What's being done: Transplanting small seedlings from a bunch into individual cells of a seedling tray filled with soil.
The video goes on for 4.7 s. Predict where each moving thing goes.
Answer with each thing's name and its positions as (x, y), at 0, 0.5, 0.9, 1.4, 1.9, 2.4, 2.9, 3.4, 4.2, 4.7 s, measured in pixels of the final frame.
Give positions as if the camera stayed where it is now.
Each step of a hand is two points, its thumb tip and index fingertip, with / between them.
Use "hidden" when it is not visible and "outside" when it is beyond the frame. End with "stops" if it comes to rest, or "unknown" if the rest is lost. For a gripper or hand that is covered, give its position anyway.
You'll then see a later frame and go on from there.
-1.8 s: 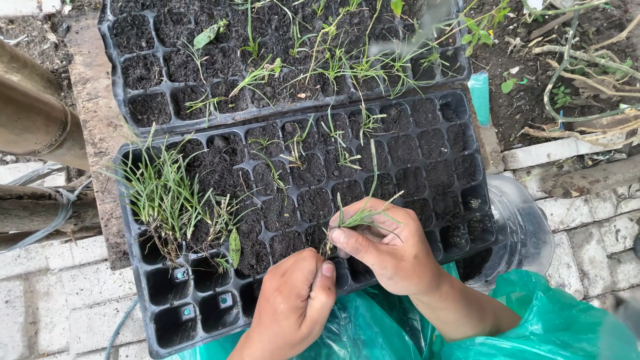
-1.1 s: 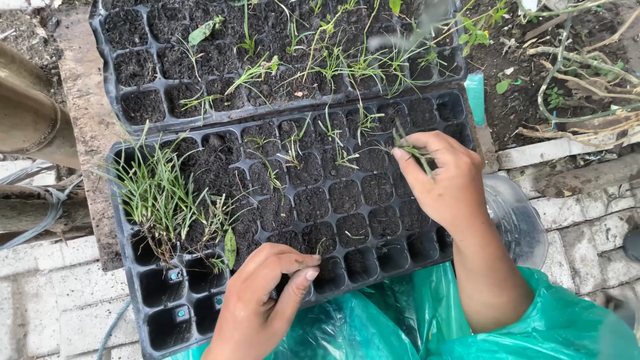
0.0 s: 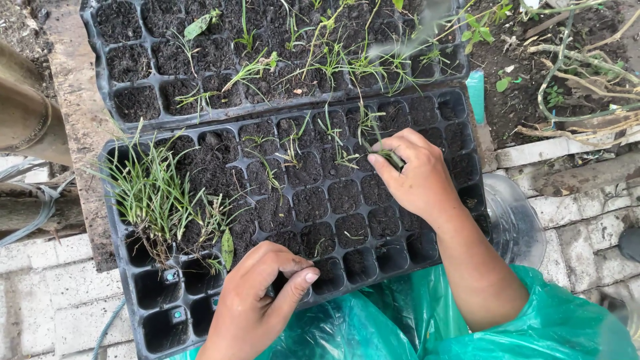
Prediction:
green seedling with long narrow leaves: (387, 155) (378, 154) (379, 152) (384, 152) (377, 158) (380, 153) (371, 152) stops
left hand: (313, 277)/(303, 273) (315, 277)/(307, 274) (314, 278)/(306, 275) (309, 278)/(299, 275) (312, 278)/(303, 274) (314, 274)/(304, 273) (264, 249)/(256, 239) (189, 237)/(177, 221) (204, 239)/(194, 227) (242, 249)/(236, 235)
right hand: (376, 159)/(377, 150) (371, 159)/(375, 153) (372, 157)/(375, 152) (381, 160)/(381, 152) (374, 164)/(374, 158) (392, 163)/(385, 149) (391, 162)/(384, 147) (353, 201)/(353, 192) (395, 106)/(394, 94) (359, 71)/(355, 58)

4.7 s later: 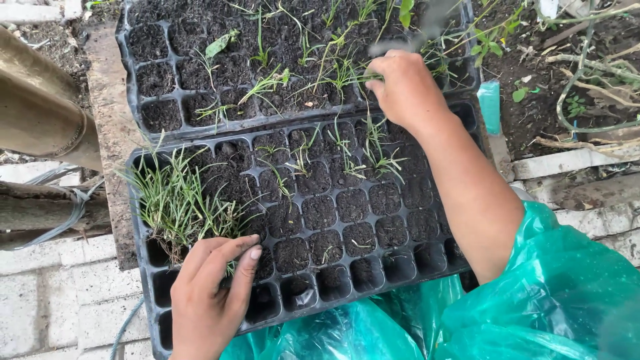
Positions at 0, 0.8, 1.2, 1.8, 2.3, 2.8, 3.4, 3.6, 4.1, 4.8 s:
green seedling tuft with roots: (372, 76) (418, 71) (345, 238) (303, 229) (338, 259) (325, 236) (352, 225) stops
left hand: (257, 254)/(252, 241) (262, 260)/(258, 247) (321, 263)/(319, 240) (286, 250)/(296, 247) (310, 268)/(317, 268) (274, 253)/(274, 240) (298, 241)/(280, 214) (307, 245)/(282, 209) (313, 232)/(282, 225) (309, 230)/(285, 228)
right hand: (374, 85)/(370, 73) (410, 74)/(416, 54) (341, 247)/(335, 234) (334, 257)/(324, 231) (324, 268)/(316, 260) (315, 239)/(306, 230) (341, 232)/(336, 220) (344, 231)/(339, 219) (350, 230)/(346, 219) (344, 231)/(339, 219)

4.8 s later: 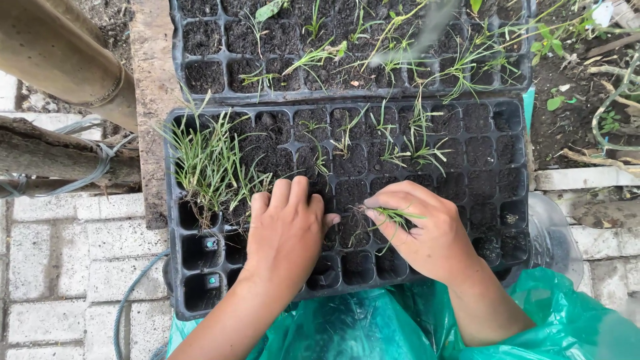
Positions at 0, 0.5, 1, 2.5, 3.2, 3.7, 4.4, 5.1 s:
green seedling tuft with roots: (387, 213) (329, 203) (320, 198) (316, 196) (315, 200) (313, 194) stops
left hand: (332, 214)/(308, 208) (294, 212)/(288, 204) (308, 215)/(296, 202) (304, 209)/(303, 199) (300, 198)/(299, 204) (298, 206)/(302, 202) (307, 227)/(302, 198) (309, 230)/(303, 199)
right hand: (374, 217)/(371, 205) (330, 207)/(319, 193) (324, 198)/(315, 193) (331, 194)/(322, 188) (325, 193)/(316, 192) (321, 201)/(319, 198) (340, 211)/(320, 194) (337, 220)/(316, 202)

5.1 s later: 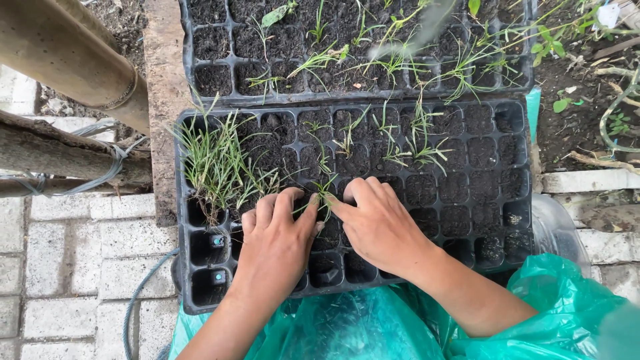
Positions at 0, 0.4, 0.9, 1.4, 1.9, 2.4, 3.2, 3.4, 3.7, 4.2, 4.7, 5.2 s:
left hand: (319, 227)/(313, 196) (313, 220)/(309, 191) (311, 213)/(315, 187) (316, 223)/(309, 190) (303, 232)/(309, 192) (302, 232)/(310, 194) (255, 197)/(236, 188) (253, 203)/(236, 183) (240, 197)/(233, 186) (249, 209)/(238, 185) (224, 215)/(223, 194) (221, 208)/(210, 189)
right hand: (347, 217)/(326, 200) (353, 208)/(332, 189) (352, 203)/(323, 186) (351, 222)/(332, 209) (349, 225)/(323, 207) (353, 220)/(328, 194) (363, 221)/(348, 209) (360, 224)/(347, 213) (365, 222)/(352, 213) (362, 227)/(351, 217) (362, 229)/(350, 220) (365, 226)/(349, 213)

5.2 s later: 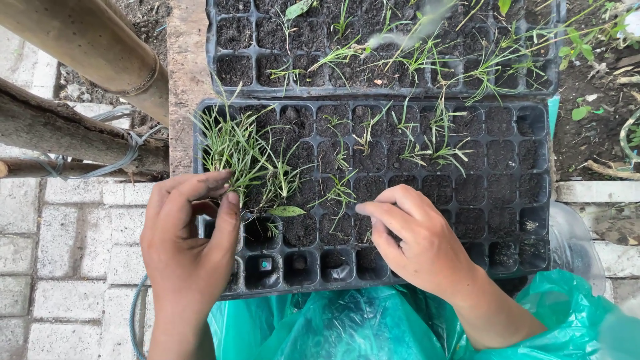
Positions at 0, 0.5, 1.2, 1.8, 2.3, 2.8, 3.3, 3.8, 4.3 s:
small thin green seedling: (240, 182) (372, 222) (396, 216) (336, 198) (343, 201) (344, 203) (355, 205) (399, 204) (376, 195)
left hand: (234, 197)/(224, 177) (355, 238)/(349, 220) (371, 249)/(366, 216) (329, 218)/(322, 205) (336, 221)/(332, 207) (339, 222)/(333, 207) (349, 229)/(335, 215) (372, 245)/(366, 225) (373, 240)/(359, 202)
right hand: (376, 223)/(361, 209) (368, 232)/(366, 223) (385, 230)/(383, 221) (367, 235)/(369, 196) (358, 224)/(367, 196) (358, 222)/(368, 201) (398, 213)/(398, 202) (399, 213)/(398, 201) (371, 199)/(368, 193)

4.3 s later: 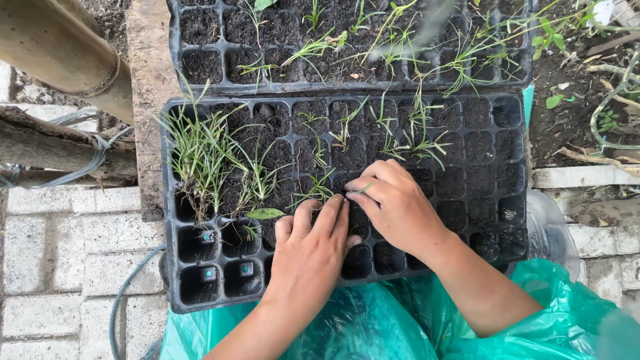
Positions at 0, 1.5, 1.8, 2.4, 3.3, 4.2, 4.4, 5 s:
left hand: (357, 237)/(341, 199) (357, 239)/(343, 204) (356, 237)/(343, 200) (355, 229)/(342, 194) (356, 236)/(342, 201) (361, 235)/(347, 195) (362, 234)/(347, 196) (356, 245)/(355, 211)
right hand: (353, 195)/(350, 189) (382, 211)/(365, 196) (376, 215)/(351, 196) (373, 201)/(350, 183) (362, 199)/(358, 189) (372, 211)/(363, 198) stops

